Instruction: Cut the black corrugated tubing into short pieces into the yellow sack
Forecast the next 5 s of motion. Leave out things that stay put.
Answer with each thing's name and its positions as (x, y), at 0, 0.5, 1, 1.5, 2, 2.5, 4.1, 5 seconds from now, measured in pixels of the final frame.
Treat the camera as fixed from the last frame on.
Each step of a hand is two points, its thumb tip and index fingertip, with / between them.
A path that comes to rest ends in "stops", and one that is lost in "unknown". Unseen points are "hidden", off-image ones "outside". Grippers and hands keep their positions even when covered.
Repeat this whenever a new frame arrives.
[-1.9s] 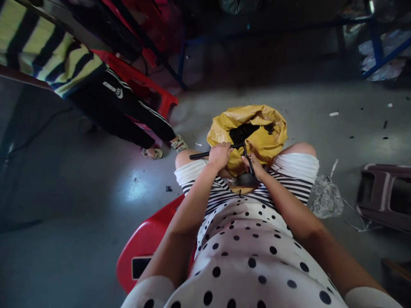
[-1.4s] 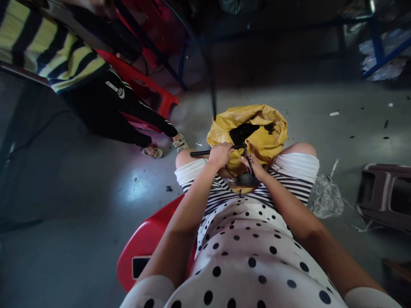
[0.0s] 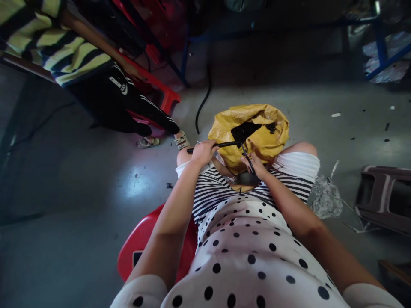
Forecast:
black corrugated tube: (214, 146) (219, 150) (219, 150) (220, 149) (215, 147) (221, 150) (217, 147) (225, 150)
left hand: (218, 148)/(218, 147) (224, 151)/(224, 150) (224, 151)/(225, 150) (224, 150)/(225, 150) (222, 147)/(222, 147) (227, 151)/(227, 151) (223, 148)/(222, 147) (231, 151)/(232, 150)

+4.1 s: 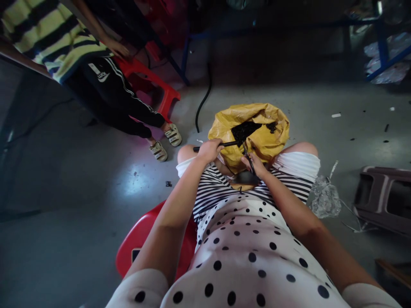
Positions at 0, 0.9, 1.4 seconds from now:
black corrugated tube: (217, 145) (225, 149) (224, 150)
left hand: (223, 147)/(223, 146) (232, 150)/(232, 149) (230, 151)/(231, 150)

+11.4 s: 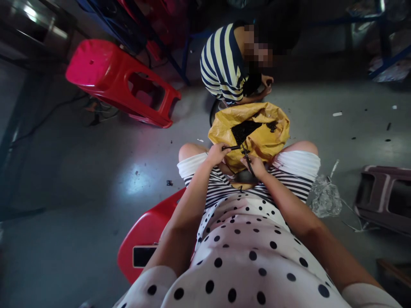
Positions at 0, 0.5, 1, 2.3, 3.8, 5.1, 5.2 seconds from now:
left hand: (229, 150)/(230, 148) (232, 150)/(234, 148) (232, 151)/(234, 150) (234, 150)/(233, 150) (238, 150)/(237, 149) (234, 147)/(233, 145) (235, 148)/(234, 145)

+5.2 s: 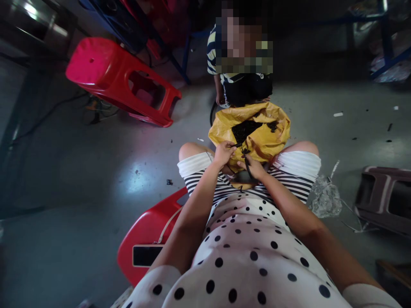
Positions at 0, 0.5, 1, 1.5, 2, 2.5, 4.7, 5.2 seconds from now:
black-handled scissors: (247, 161) (246, 161) (246, 161) (249, 162) (250, 162) (248, 165) hidden (269, 161)
curved black corrugated tube: (212, 110) (212, 110) (212, 110) (212, 110) (212, 110) (212, 110) (228, 142) (236, 159)
left hand: (236, 148)/(235, 145) (239, 153)/(240, 151) (240, 153)/(239, 151) (235, 131)/(234, 134) unknown
right hand: (237, 162)/(240, 159) (237, 163)/(241, 157) (240, 163)/(243, 153) (241, 160)/(249, 151) (244, 160)/(252, 153) (242, 165)/(248, 160) unknown

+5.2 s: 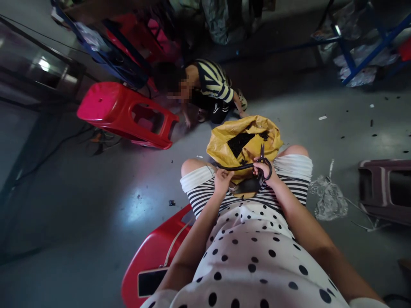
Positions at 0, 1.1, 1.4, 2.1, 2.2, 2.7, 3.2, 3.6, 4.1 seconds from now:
black-handled scissors: (263, 166) (293, 139) (300, 135) (313, 128) (312, 129) (282, 150) (254, 170) (259, 171) (259, 171)
curved black corrugated tube: (232, 169) (218, 159) (210, 161) (207, 155) (205, 159) (218, 165) (216, 163) (195, 135) (200, 163)
left hand: (234, 171)/(227, 172) (236, 156)/(239, 153) (229, 156)/(231, 152) (218, 150)/(219, 146) (222, 154)/(224, 149) (238, 162)/(240, 159) (237, 161)/(238, 157) (201, 130)/(201, 127) (215, 157)/(218, 151)
right hand: (253, 164)/(254, 161) (277, 140)/(294, 133) unknown

